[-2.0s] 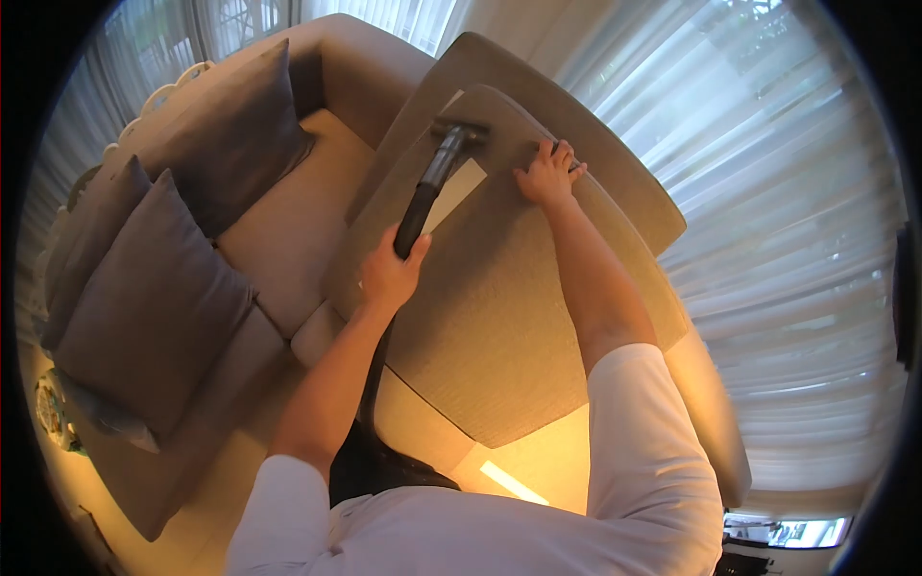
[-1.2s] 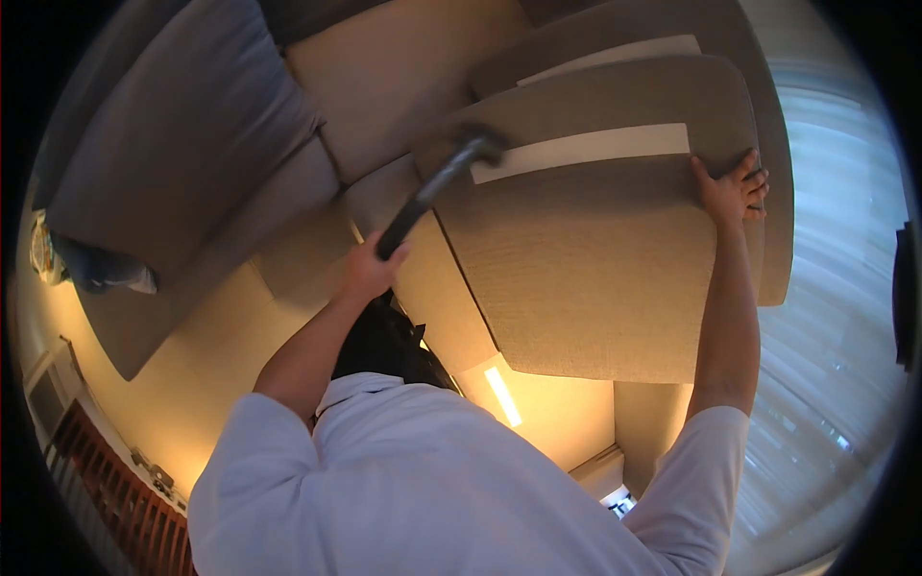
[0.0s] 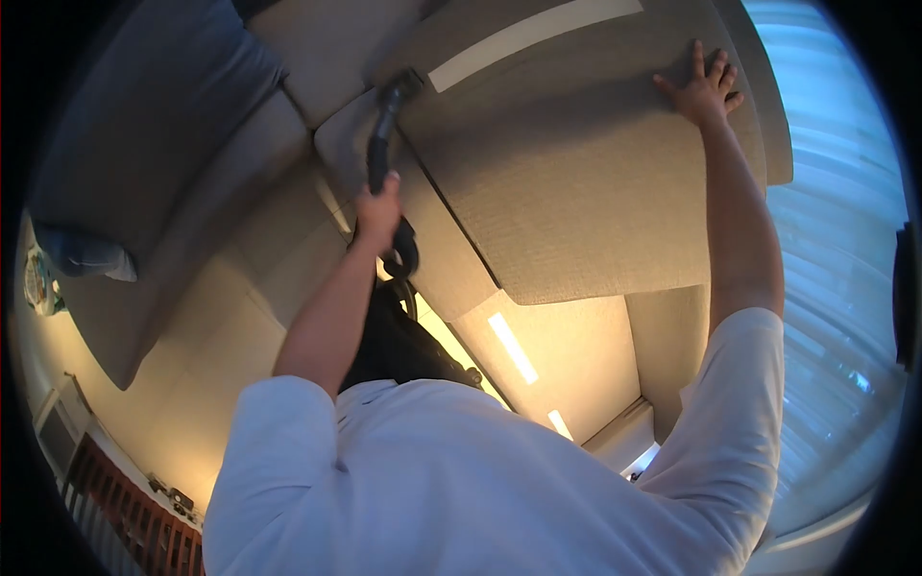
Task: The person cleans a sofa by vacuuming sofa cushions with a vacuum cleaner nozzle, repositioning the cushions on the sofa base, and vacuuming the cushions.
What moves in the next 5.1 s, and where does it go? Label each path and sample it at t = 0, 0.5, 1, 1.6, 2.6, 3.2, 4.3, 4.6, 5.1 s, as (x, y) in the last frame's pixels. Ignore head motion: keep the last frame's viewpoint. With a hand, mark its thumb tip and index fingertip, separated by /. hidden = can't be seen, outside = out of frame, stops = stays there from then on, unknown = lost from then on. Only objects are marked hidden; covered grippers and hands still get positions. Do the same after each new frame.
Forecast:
vacuum wand with upholstery nozzle: (385, 130) (547, 65) (404, 127) outside outside (526, 1) (748, 187) (525, 205) (729, 207)
gray seat cushion with white strip: (569, 144) (588, 146) (623, 113) (645, 113) (625, 93) (633, 120) (637, 188) (639, 190) (630, 172)
left hand: (398, 183)/(394, 195) (522, 135)/(488, 122) (379, 182)/(358, 172) (607, 1)/outside (400, 33)/(384, 32) (448, 52)/(435, 50) (724, 220)/(703, 179) (492, 258)/(471, 233) (681, 257)/(662, 210)
right hand: (658, 73)/(697, 40) (676, 79)/(709, 60) (680, 68)/(729, 43) (702, 39)/(746, 38) (660, 15)/outside (716, 63)/(749, 54) (705, 190)/(752, 167) (698, 194)/(754, 174) (716, 193)/(756, 180)

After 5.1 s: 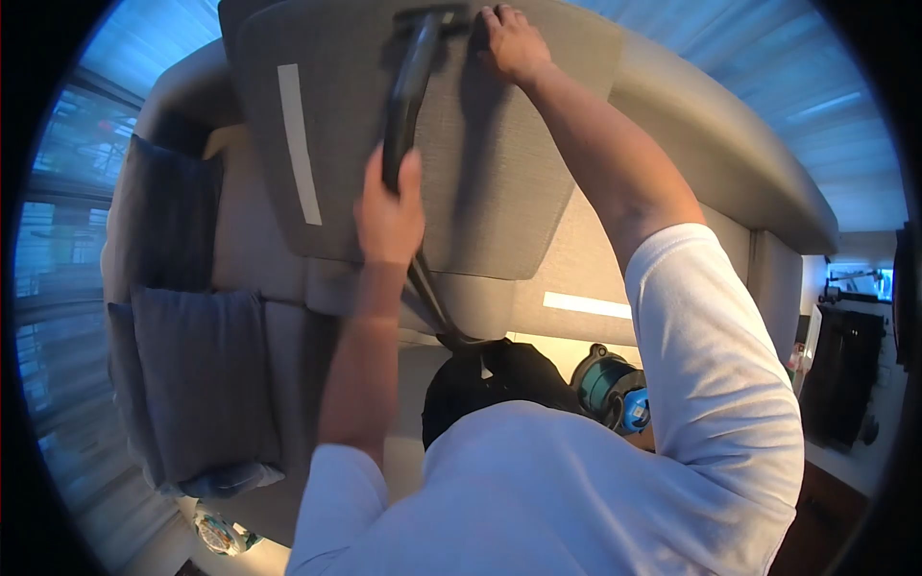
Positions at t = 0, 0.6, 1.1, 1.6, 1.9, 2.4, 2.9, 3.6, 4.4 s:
vacuum wand with upholstery nozzle: (409, 89) (446, 315) (593, 68) (511, 303) (547, 225) (554, 258) (460, 380) (422, 418) (393, 433)
gray seat cushion with white strip: (418, 137) (453, 147) (464, 130) (475, 135) (478, 144) (473, 163) (464, 184) (443, 273) (391, 287)
left hand: (416, 164)/(393, 155) (454, 350)/(436, 346) (607, 112)/(564, 106) (519, 344)/(499, 339) (557, 299)/(533, 291) (559, 309)/(532, 296) (486, 420)/(474, 417) (452, 444)/(454, 438) (453, 467)/(440, 455)
right hand: (481, 58)/(482, 9) (531, 85)/(536, 23) (579, 61)/(595, 27) (586, 64)/(611, 22) (610, 31)/(603, 26) (628, 28)/(611, 27) (592, 79)/(586, 68) (546, 178)/(537, 184) (223, 110)/(254, 113)

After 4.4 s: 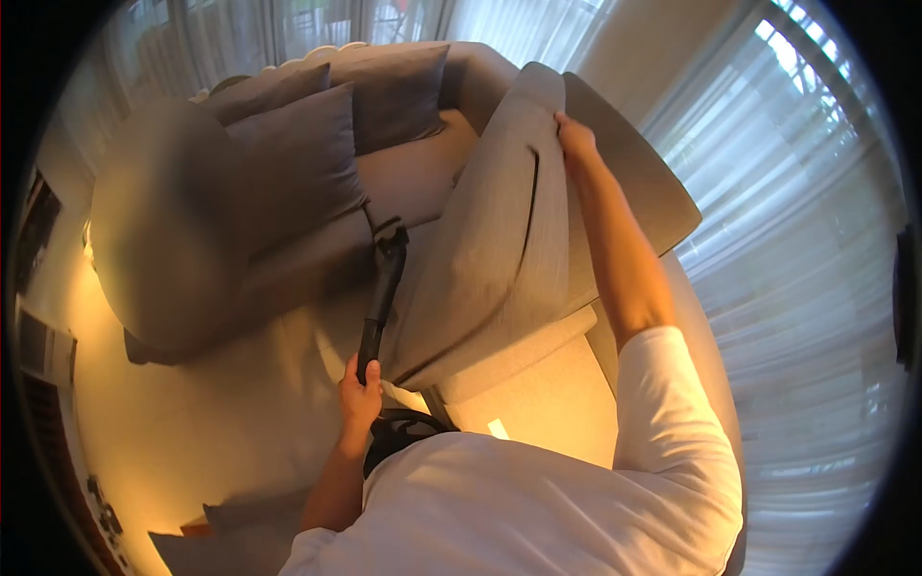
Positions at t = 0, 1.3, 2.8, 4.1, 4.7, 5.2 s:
vacuum wand with upholstery nozzle: (382, 300) (429, 269) (469, 202) (434, 275) (408, 335) (431, 342)
gray seat cushion with white strip: (490, 245) (490, 197) (499, 210) (500, 217) (490, 199) (476, 203)
left hand: (376, 362)/(369, 356) (427, 374)/(406, 349) (455, 318)/(440, 309) (410, 386)/(373, 350) (405, 411)/(389, 394) (423, 407)/(406, 393)
right hand: (555, 113)/(550, 128) (513, 62)/(481, 58) (561, 48)/(507, 61) (567, 75)/(525, 73) (541, 49)/(548, 34) (507, 75)/(528, 32)

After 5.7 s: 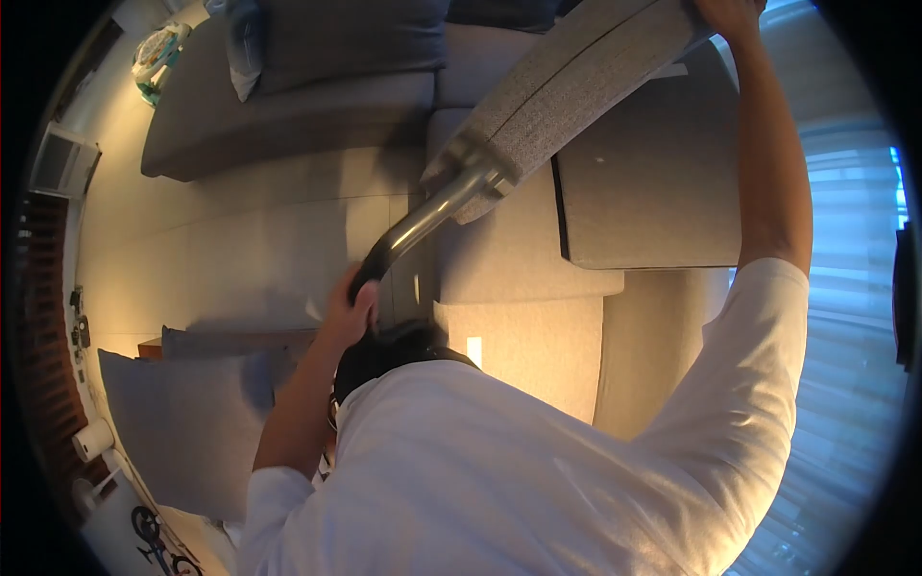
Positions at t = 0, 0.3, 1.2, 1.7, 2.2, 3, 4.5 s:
vacuum wand with upholstery nozzle: (418, 223) (424, 200) (408, 197) (419, 197) (464, 196) (514, 209) (481, 232)
gray seat cushion with white strip: (569, 94) (579, 88) (583, 72) (600, 69) (623, 71) (646, 29) (598, 66)
left hand: (372, 279)/(376, 268) (362, 282)/(364, 261) (373, 274)/(363, 254) (383, 276)/(379, 258) (411, 271)/(403, 245) (455, 291)/(442, 247) (432, 296)/(420, 260)
right hand: outside outside (501, 139)/(490, 118) (527, 143)/(534, 130) (575, 102)/(570, 98) (577, 69)/(579, 55) (600, 77)/(605, 57)

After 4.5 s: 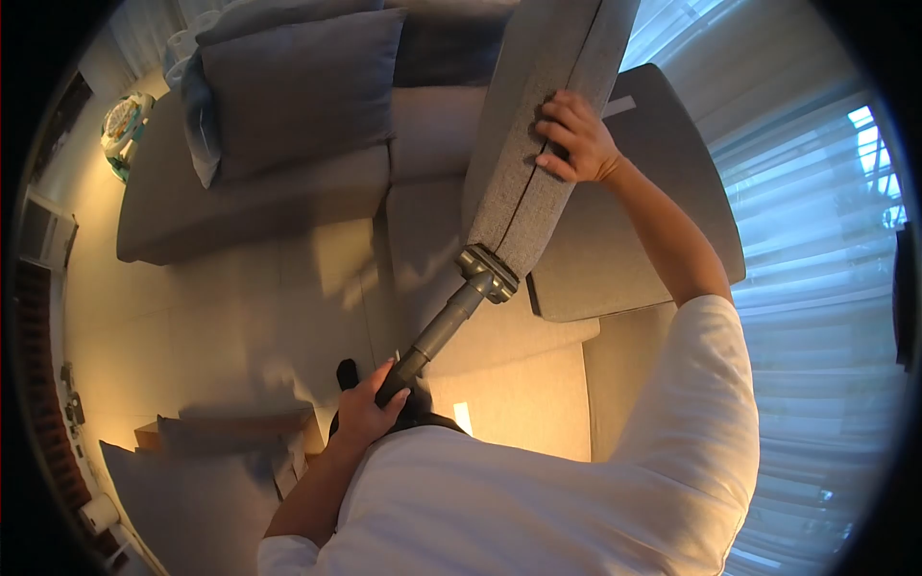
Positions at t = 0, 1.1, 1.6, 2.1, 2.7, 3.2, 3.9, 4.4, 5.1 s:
vacuum wand with upholstery nozzle: (442, 325) (373, 317) (343, 276) (382, 265) (404, 267) (384, 335) (393, 322) (421, 318) (399, 347)
gray seat cushion with white strip: (536, 137) (490, 178) (455, 260) (494, 227) (523, 183) (539, 168) (525, 154) (551, 139) (560, 129)
left hand: (405, 393)/(389, 360) (341, 441)/(319, 400) (305, 449)/(288, 388) (340, 418)/(321, 366) (364, 388)/(344, 349) (356, 418)/(341, 386) (365, 404)/(347, 374) (373, 405)/(357, 373) (362, 432)/(345, 396)
right hand: (539, 148)/(542, 125) (598, 3)/(596, 14) (535, 44)/(528, 35) (635, 28)/(639, 13) (677, 1)/outside (697, 3)/outside (472, 171)/(482, 118) (537, 128)/(550, 85) (574, 59)/(584, 65)

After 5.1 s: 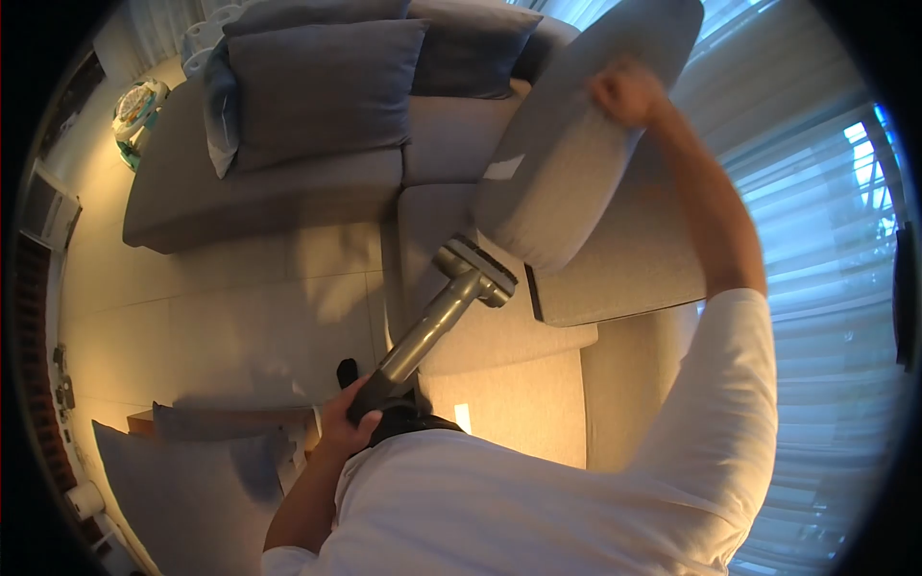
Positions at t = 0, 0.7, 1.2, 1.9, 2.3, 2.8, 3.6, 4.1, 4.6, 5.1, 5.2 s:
vacuum wand with upholstery nozzle: (425, 331) (375, 314) (421, 281) (418, 287) (406, 282) (362, 269) (279, 283) (292, 264) (295, 304) (230, 286) (199, 275)
gray seat cushion with white strip: (576, 144) (487, 181) (461, 205) (499, 197) (501, 186) (479, 180) (436, 142) (451, 133) (454, 97) (423, 144) (415, 140)
left hand: (384, 411)/(369, 376) (347, 405)/(332, 378) (355, 393)/(336, 349) (376, 353)/(361, 319) (355, 359)/(346, 324) (338, 335)/(326, 307) (272, 328)/(272, 319) (275, 310)/(283, 311) (270, 372)/(266, 354) (216, 387)/(227, 368) (189, 385)/(204, 364)
right hand: (592, 85)/(599, 89) (589, 94)/(588, 90) (532, 153)/(535, 104) (664, 146)/(664, 110) (685, 117)/(685, 89) (629, 101)/(628, 65) (488, 110)/(504, 78) (480, 132)/(494, 105) outside (620, 97)/(619, 116) (622, 100)/(619, 115)

